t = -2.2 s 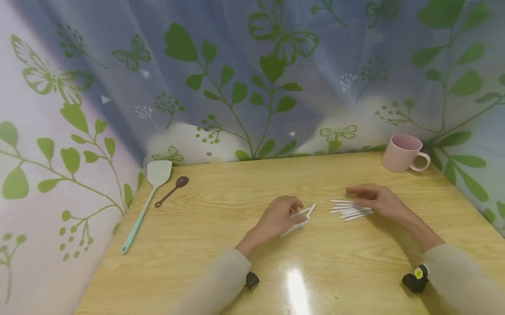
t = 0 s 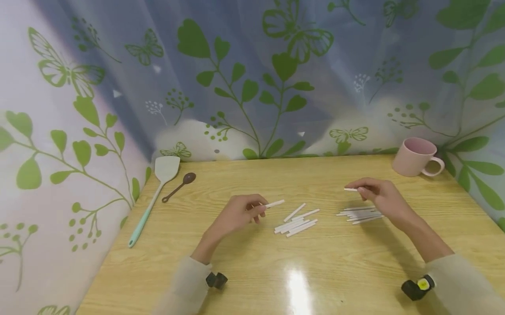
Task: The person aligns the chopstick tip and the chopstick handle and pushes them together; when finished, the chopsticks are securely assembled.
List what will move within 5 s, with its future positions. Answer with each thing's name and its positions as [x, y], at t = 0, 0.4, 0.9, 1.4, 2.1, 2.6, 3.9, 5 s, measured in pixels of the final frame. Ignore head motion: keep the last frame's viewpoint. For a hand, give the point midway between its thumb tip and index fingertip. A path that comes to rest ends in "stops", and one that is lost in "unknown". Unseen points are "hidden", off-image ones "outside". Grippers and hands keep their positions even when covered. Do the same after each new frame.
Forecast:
white chopstick handle: [270, 205] [249, 196] [257, 190] [260, 191] [262, 189] [262, 192] [265, 197] [266, 198]
white chopstick tip: [360, 190] [351, 187] [319, 186] [302, 183] [305, 187] [301, 191] [304, 193] [303, 195]
left hand: [266, 206] [251, 197] [260, 190] [263, 190] [268, 188] [271, 190] [279, 194] [280, 195]
right hand: [348, 185] [338, 183] [314, 183] [294, 181] [295, 187] [291, 189] [289, 192] [287, 194]

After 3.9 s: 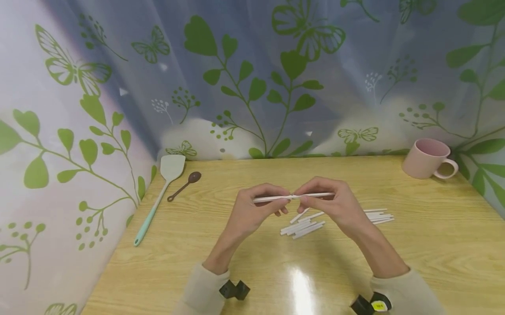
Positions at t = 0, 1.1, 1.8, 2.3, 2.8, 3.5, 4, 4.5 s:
white chopstick handle: [272, 199] [272, 201] [266, 206] [246, 234] [234, 243] stops
white chopstick tip: [312, 195] [312, 197] [295, 187] [267, 194] [247, 201] [241, 210] stops
left hand: [286, 196] [288, 197] [261, 199] [247, 220] [231, 239] [228, 243] [226, 240] [226, 239]
right hand: [297, 194] [295, 196] [287, 187] [266, 181] [246, 188] [242, 197] [244, 190] [247, 190]

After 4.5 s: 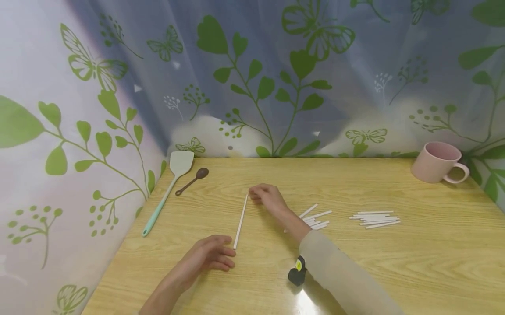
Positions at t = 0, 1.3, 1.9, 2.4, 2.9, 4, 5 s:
left hand: [230, 234] [252, 201] [274, 199] [296, 200] [306, 200] [308, 208] [305, 207]
right hand: [253, 187] [314, 184] [350, 193] [367, 191] [371, 200] [371, 209] [373, 208]

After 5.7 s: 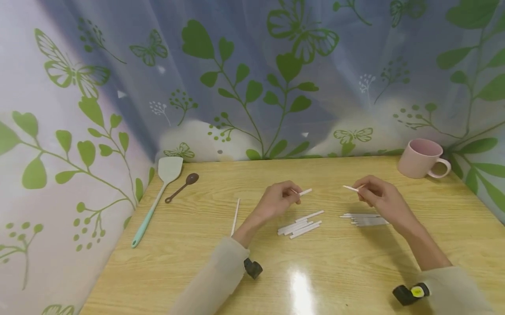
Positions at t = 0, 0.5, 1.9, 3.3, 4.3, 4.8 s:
white chopstick tip: [358, 190] [351, 190] [345, 197] [342, 195] [339, 199] [337, 199]
left hand: [298, 193] [304, 193] [311, 198] stops
right hand: [350, 188] [338, 186] [331, 195] [328, 193] [322, 197] [323, 196]

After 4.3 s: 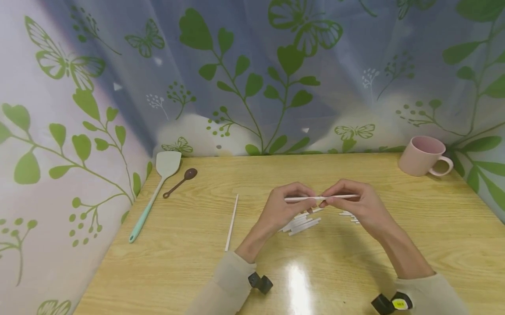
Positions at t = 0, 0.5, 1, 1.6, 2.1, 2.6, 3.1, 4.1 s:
white chopstick handle: [302, 199] [301, 199] [299, 197] [273, 217] [259, 225] [241, 238] [237, 242] [234, 241]
white chopstick tip: [339, 197] [338, 198] [325, 187] [296, 189] [272, 196] [253, 206] [244, 210] [240, 211]
left hand: [313, 197] [312, 197] [293, 194] [273, 211] [256, 228] [241, 236] [233, 237] [234, 242]
right hand: [322, 195] [323, 194] [314, 187] [293, 179] [273, 186] [255, 192] [245, 194] [244, 193]

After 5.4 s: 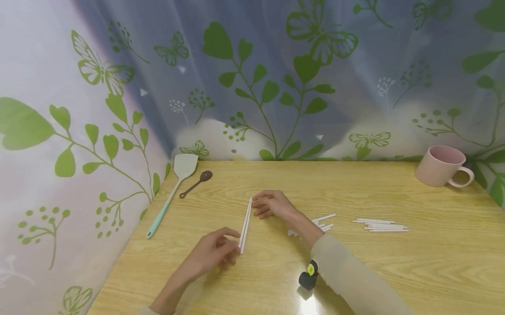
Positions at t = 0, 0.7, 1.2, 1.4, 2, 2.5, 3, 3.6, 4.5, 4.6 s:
white chopstick handle: [324, 218] [324, 218] [324, 218] [324, 218] [324, 218] [325, 217] [325, 217] [324, 213] [322, 198] [322, 198]
white chopstick tip: hidden hidden hidden hidden hidden [373, 220] [373, 220] [376, 220] [359, 194] [358, 194]
left hand: [240, 235] [265, 216] [290, 202] [296, 202] [316, 211] [320, 214] [319, 212] [320, 210] [322, 196] [321, 196]
right hand: [255, 197] [287, 186] [320, 185] [334, 186] [361, 196] [371, 208] [367, 214] [368, 214] [350, 191] [350, 190]

